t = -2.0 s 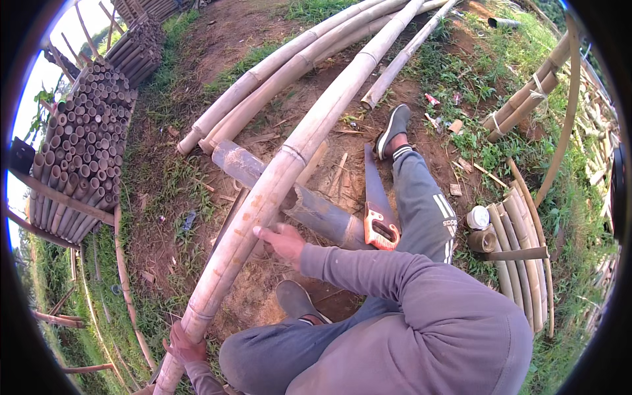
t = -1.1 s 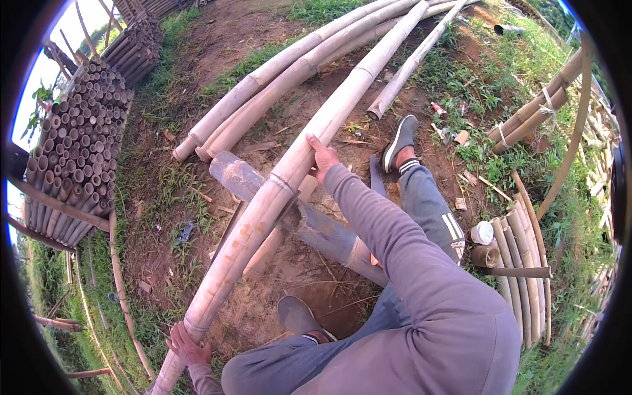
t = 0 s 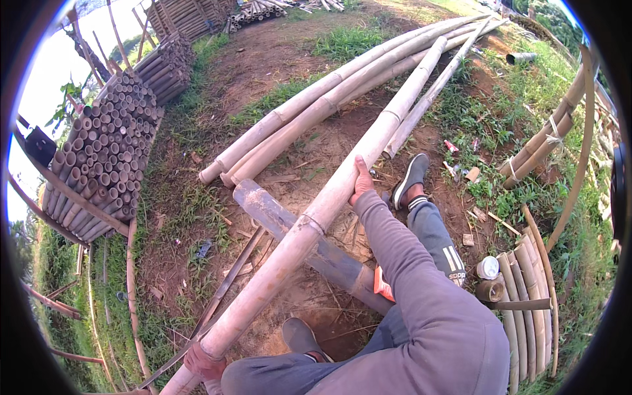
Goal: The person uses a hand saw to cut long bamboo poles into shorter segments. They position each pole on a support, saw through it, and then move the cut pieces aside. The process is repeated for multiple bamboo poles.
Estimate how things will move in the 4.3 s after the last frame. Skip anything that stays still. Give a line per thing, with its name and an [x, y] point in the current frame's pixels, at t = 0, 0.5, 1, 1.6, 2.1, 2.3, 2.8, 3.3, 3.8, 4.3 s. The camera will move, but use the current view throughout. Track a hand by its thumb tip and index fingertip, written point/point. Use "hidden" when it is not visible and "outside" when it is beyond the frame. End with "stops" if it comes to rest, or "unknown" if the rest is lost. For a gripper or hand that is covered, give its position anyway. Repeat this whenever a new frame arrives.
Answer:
thick long bamboo pole: [324, 209] [288, 264] [164, 312] hidden [68, 336] [91, 153] [323, 208] [245, 321] [338, 302] [356, 252]
left hand: [218, 352]/[195, 344] outside outside unknown
right hand: [357, 155]/[347, 162] [358, 168]/[324, 172] [156, 269]/[145, 268] [86, 360]/[87, 365] unknown

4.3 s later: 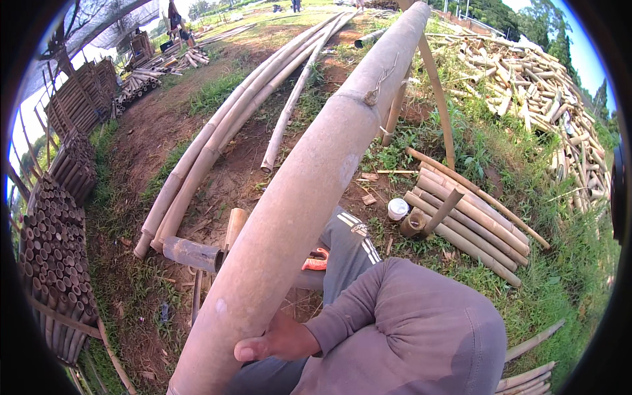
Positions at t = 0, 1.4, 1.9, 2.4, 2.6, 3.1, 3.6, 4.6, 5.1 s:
thick long bamboo pole: [272, 242] [222, 310] [224, 305] [227, 306] [237, 305] [203, 318] [203, 318] [203, 318] [212, 324]
thin bamboo strip: [188, 375] [188, 375] [182, 334] [185, 328] [196, 329] [177, 394] outside outside [150, 342]
left hand: outside [166, 373]/[174, 376] [150, 376]/[159, 377] [159, 386]/[167, 383] [172, 381]/[180, 378] [234, 356]/[217, 349] [235, 371]/[218, 376] [214, 373]/[200, 378] [198, 341]/[185, 335]
right hand: [238, 349]/[210, 302] [237, 312]/[221, 311] [217, 302]/[215, 299] [223, 325]/[220, 323] [243, 322]/[238, 319] [274, 299]/[269, 292] [270, 286]/[243, 282] [243, 301]/[224, 295] [212, 283]/[202, 277]

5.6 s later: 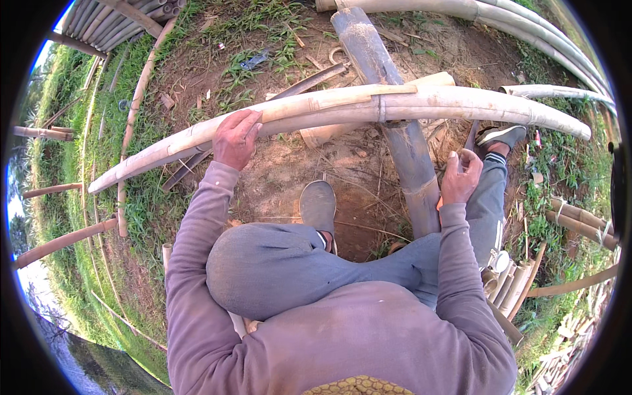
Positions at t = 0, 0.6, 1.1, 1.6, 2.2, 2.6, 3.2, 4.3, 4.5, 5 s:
thick long bamboo pole: [311, 114] [312, 106] [312, 103] [305, 102] [313, 102] [310, 105] [309, 107] [302, 109] [310, 110] [295, 108]
thin bamboo strip: [252, 114] [265, 118] [256, 125] [237, 134] [203, 144] [230, 138] [232, 142] [235, 139] [236, 138] [230, 181]
hand saw with orange handle: [444, 193] [473, 188] [420, 200] [405, 196] [410, 189] [405, 201] [396, 213] [392, 210] [395, 207] [462, 203]
left hand: [259, 127]/[258, 112] [258, 122]/[257, 108] [257, 122]/[257, 109] [258, 121]/[258, 107] [270, 116]/[273, 104] [265, 117]/[266, 101] [262, 116]/[264, 103] [260, 120]/[261, 106] [262, 118]/[263, 104] [260, 158]/[260, 143]
right hand: [447, 154]/[459, 151] [461, 195]/[471, 190] [406, 256]/[421, 234] [399, 252]/[410, 233] [408, 249]/[416, 229] [399, 254]/[412, 237] [396, 257]/[403, 236] [393, 253]/[400, 234] [393, 254]/[398, 236] [432, 259]/[444, 239]

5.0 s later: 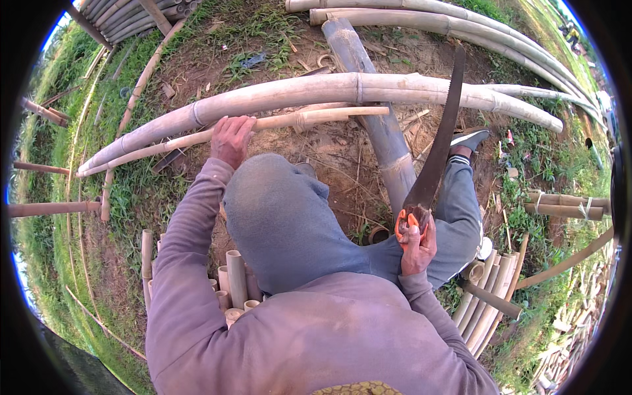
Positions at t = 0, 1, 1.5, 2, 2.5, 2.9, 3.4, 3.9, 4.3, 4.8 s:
thick long bamboo pole: [286, 94] [316, 103] [317, 97] [291, 103] [290, 101] [288, 104] [287, 104] [288, 102] [284, 104] [282, 105]
hand saw with orange handle: [434, 163] [462, 126] [453, 101] [390, 114] [384, 119] [382, 117] [388, 143] [389, 143] [377, 90] [381, 110]
left hand: [251, 136]/[253, 122] [245, 130]/[243, 103] [268, 125]/[266, 88] [360, 81]/[340, 80] [364, 83]/[340, 83] [365, 83]/[341, 83] [365, 86]/[341, 83] [366, 85]/[341, 82] [368, 92]/[342, 82] [334, 110]/[333, 80]
right hand: [413, 227]/[423, 210] [457, 146]/[466, 134] [443, 154]/[463, 129] [396, 172]/[417, 152] [388, 180]/[408, 160] [387, 180]/[409, 160] [395, 201]/[413, 181] [395, 200]/[412, 181] [385, 137]/[400, 121] [391, 167]/[406, 150]

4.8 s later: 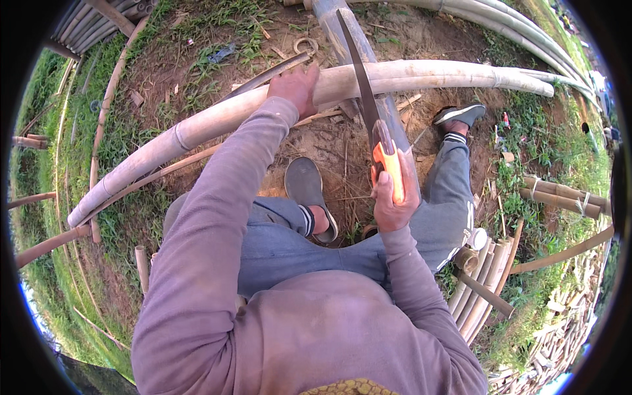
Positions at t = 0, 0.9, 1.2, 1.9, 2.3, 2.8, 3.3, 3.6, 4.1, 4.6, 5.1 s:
thick long bamboo pole: [257, 104] [261, 99] [258, 103] [261, 102] [260, 102] [236, 111] stops
hand saw with orange handle: [370, 111] [369, 80] [385, 169] [369, 89] [385, 165] [345, 93] [358, 140] [344, 74] [368, 150] [360, 121] [353, 102]
left hand: [316, 105]/[313, 71] [318, 106]/[315, 73] [314, 107]/[311, 73] [318, 105]/[315, 71] [317, 107]/[315, 70] [297, 111]/[298, 76] [294, 110]/[288, 81] [296, 110]/[292, 79] stops
right hand: [383, 178]/[399, 156] [384, 141]/[396, 124] [395, 232]/[409, 209] [386, 154]/[398, 134] [394, 215]/[410, 189] [368, 147]/[378, 125] [371, 206]/[388, 180] [362, 134]/[373, 115] [387, 221]/[401, 196] [378, 176]/[387, 155] [368, 150]/[379, 130]

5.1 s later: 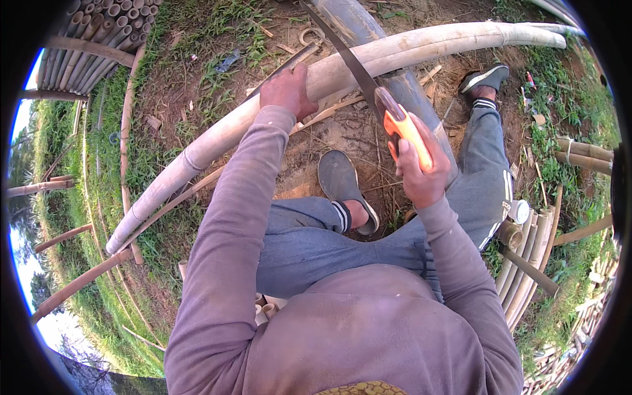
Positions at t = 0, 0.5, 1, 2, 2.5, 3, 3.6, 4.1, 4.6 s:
hand saw with orange handle: [369, 87] [367, 85] [370, 93] [351, 60] [349, 49] [364, 82] [352, 56] [361, 76] [379, 106]
right hand: [395, 136]/[403, 111] [396, 141]/[405, 117] [404, 157]/[414, 132] [373, 107]/[383, 99] [380, 92]/[387, 95] [395, 142]/[399, 140] [381, 119]/[389, 122] [391, 138]/[396, 141] [404, 170]/[408, 171]

